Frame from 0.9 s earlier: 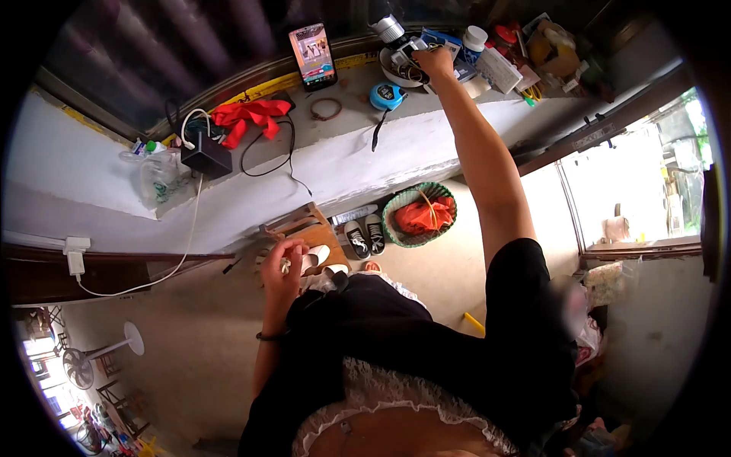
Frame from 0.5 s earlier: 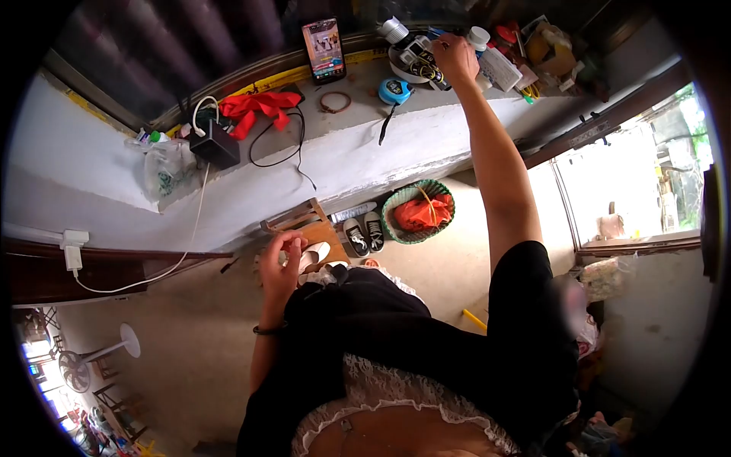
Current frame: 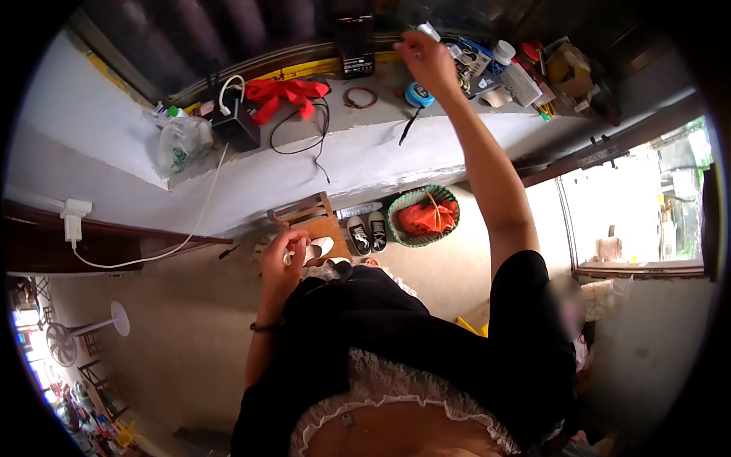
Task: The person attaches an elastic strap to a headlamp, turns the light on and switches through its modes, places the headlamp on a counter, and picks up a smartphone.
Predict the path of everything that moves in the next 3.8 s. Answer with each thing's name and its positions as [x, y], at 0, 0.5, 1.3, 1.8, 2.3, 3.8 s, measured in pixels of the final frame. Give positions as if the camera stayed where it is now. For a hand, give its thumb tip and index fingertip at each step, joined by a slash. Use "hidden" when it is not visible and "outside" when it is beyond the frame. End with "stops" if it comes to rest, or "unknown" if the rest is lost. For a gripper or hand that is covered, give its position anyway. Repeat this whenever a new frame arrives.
smartphone: [356, 47] [356, 47] [357, 44] [347, 38] [306, 216] [264, 374]
left hand: [303, 241]/[303, 234] [273, 289]/[271, 283] [272, 294]/[268, 287] [266, 292]/[265, 286] [301, 246]/[313, 210] [242, 379]/[275, 350]
right hand: [397, 44]/[406, 36] [341, 87]/[373, 59] [335, 67]/[378, 55] [331, 70]/[369, 53] [315, 270]/[333, 214] [305, 393]/[310, 376]

